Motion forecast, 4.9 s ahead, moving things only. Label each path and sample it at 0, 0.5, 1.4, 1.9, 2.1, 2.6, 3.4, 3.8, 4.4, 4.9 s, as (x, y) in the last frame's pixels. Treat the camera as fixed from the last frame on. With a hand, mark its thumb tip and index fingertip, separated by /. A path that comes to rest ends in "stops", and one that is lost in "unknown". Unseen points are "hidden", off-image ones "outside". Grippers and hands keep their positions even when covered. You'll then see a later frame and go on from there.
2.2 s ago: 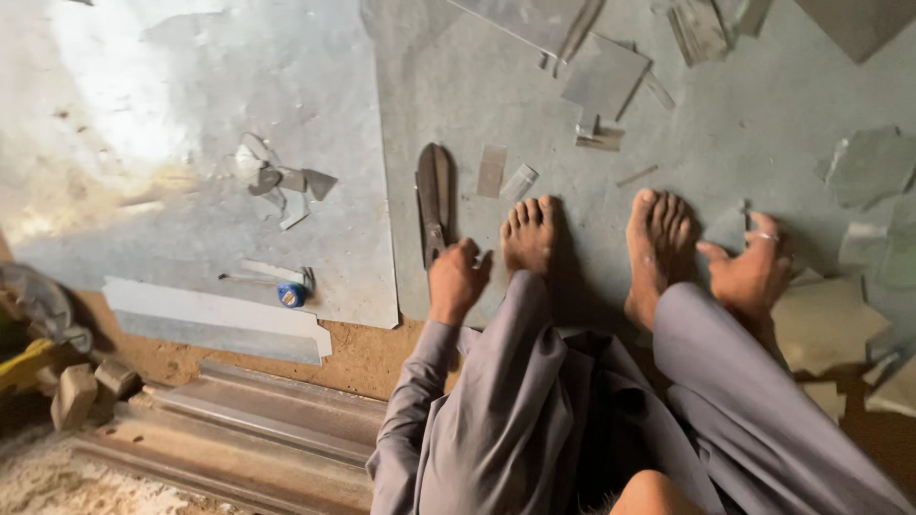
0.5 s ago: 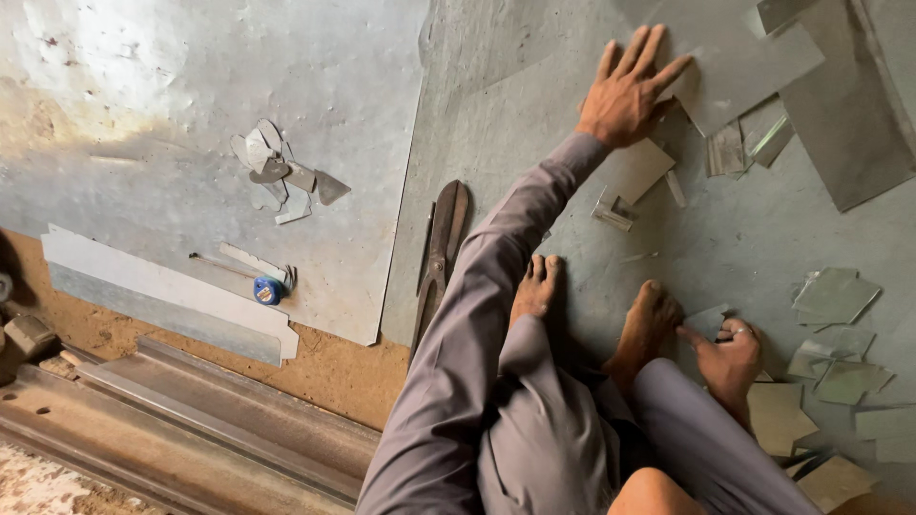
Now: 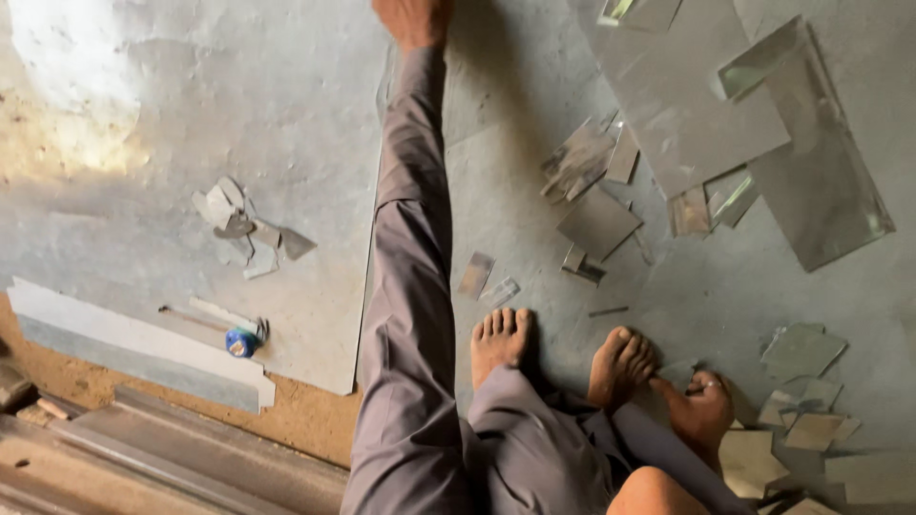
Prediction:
sheet metal strip with angled end: hidden outside (420, 40) (587, 213) (597, 264) (616, 250) (633, 262) (630, 255) (642, 284) (657, 277)
small notched metal template: (678, 373) (668, 370) (685, 360) (721, 336) (699, 313) (655, 314) (623, 266) (625, 273) (641, 211) (672, 292)
right hand: (654, 380)/(692, 390) (643, 378)/(682, 389) (661, 365)/(699, 377) (719, 341)/(718, 336) (713, 320)/(712, 315) (667, 327)/(661, 319) (684, 301)/(688, 296) (688, 286)/(689, 285) (695, 323)/(697, 312) (686, 328)/(700, 307)

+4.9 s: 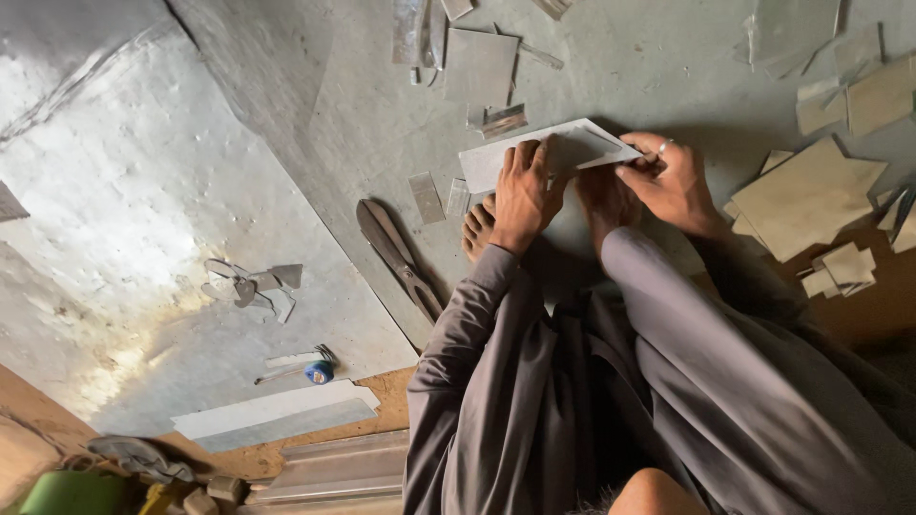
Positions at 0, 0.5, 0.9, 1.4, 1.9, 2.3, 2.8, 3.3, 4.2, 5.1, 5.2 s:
sheet metal strip with angled end: (544, 149) (542, 145) (538, 146) (536, 148) (539, 150) (546, 144) (549, 146) (553, 144) (556, 145) (608, 108) (610, 100)
small notched metal template: (580, 147) (581, 149) (586, 147) (588, 148) (592, 151) (600, 144) (603, 145) (606, 145) (611, 147) (674, 108) (677, 99)
left hand: (568, 171)/(548, 136) (567, 170)/(562, 128) (573, 167)/(566, 128) (579, 170)/(568, 135) (581, 175)/(570, 140) (585, 178)/(573, 125) (585, 169)/(581, 131) (586, 169)/(581, 128) (589, 176)/(584, 133) (486, 285)/(469, 256) (484, 287)/(468, 258)
right hand: (622, 169)/(625, 137) (620, 161)/(624, 136) (622, 159)/(621, 136) (619, 163)/(620, 139) (617, 167)/(618, 150) (608, 168)/(624, 139) (612, 164)/(618, 157) (612, 164)/(616, 158) (599, 166)/(599, 158) (662, 117)/(676, 117) (669, 107)/(678, 110)

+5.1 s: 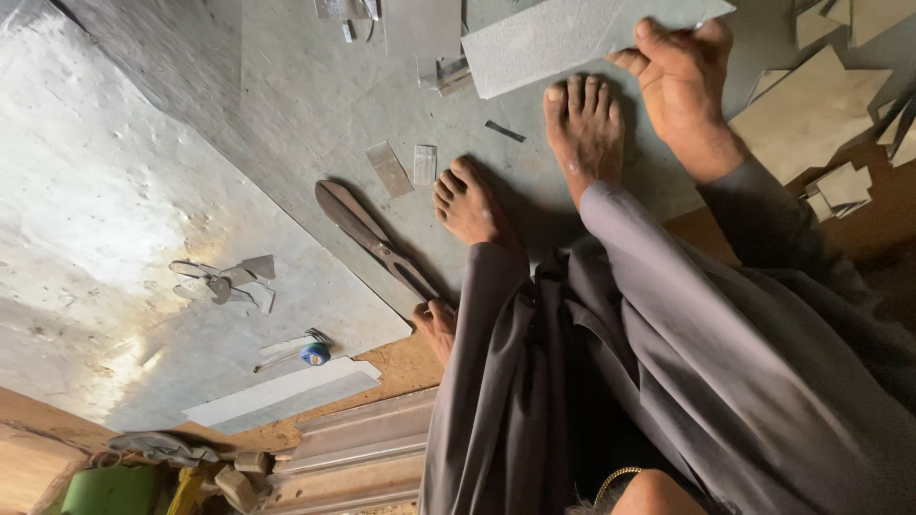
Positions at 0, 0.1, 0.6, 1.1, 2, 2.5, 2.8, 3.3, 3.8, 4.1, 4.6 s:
large metal shears: (382, 249) (380, 243) (480, 181) (495, 133) (505, 115) (501, 121) (499, 122) (498, 123) (524, 80) (526, 51) (526, 51)
sheet metal strip with angled end: (580, 31) (580, 22) outside (507, 3) (504, 54) (497, 58) (493, 51) (482, 52) (468, 38) stops
small notched metal template: (658, 17) (661, 5) hidden hidden (601, 25) (594, 27) (594, 20) (600, 12) (607, 70) (568, 107) (452, 164)
triangular sheet metal piece: hidden hidden hidden hidden hidden hidden hidden hidden (654, 53) (619, 86) outside
left hand: (473, 253)/(449, 224) (471, 255)/(449, 227) (474, 255)/(458, 228) (482, 245)/(469, 218) (475, 242)/(466, 205) (465, 245)/(443, 246) (458, 234)/(437, 244) (462, 234)/(447, 233) (484, 218)/(448, 231) (553, 126)/(536, 105) (439, 179)/(431, 162)
right hand: (645, 31)/(662, 29) (652, 17)/(664, 20) outside outside (580, 50)/(583, 38) (571, 48)/(578, 53) (572, 40)/(586, 44) (572, 43)/(585, 34) (604, 83)/(600, 82) (580, 128)/(579, 109) (580, 17)/outside

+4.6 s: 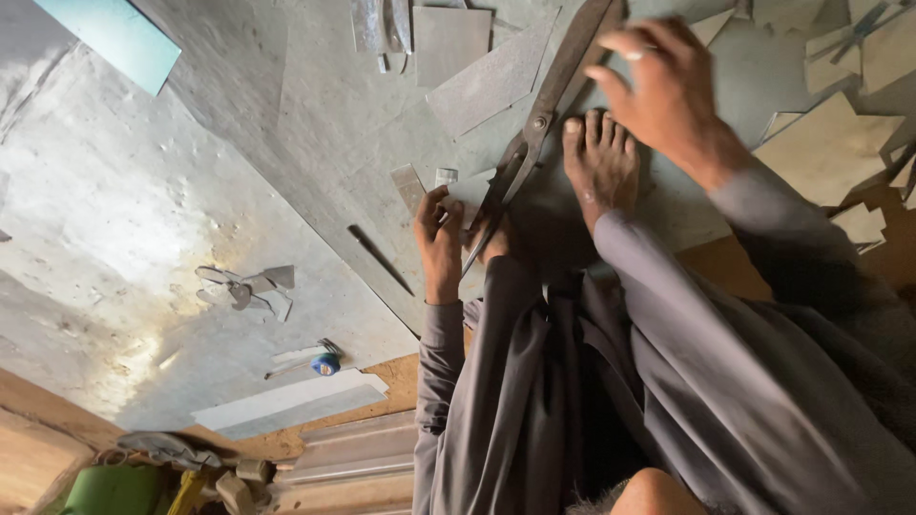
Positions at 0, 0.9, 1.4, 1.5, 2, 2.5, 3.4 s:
large metal shears: (540, 123) (540, 123) (540, 123) (540, 123) (540, 123) (540, 123) (514, 152)
sheet metal strip with angled end: (491, 82) (513, 130) (517, 126) (516, 123) (521, 122) (528, 130) hidden
small notched metal template: (469, 192) (540, 155) (549, 137) (549, 134) (559, 134) (568, 142) hidden
left hand: (456, 205)/(450, 189) (519, 158)/(516, 142) (542, 161)/(521, 121) (541, 158)/(525, 121) (544, 157)/(537, 123) (546, 172)/(551, 136) (449, 299)/(455, 273)
right hand: (594, 69)/(611, 46) (577, 149)/(576, 114) (587, 151)/(589, 121) (588, 147)/(587, 119) (586, 153)/(592, 124) (581, 152)/(582, 135) unknown

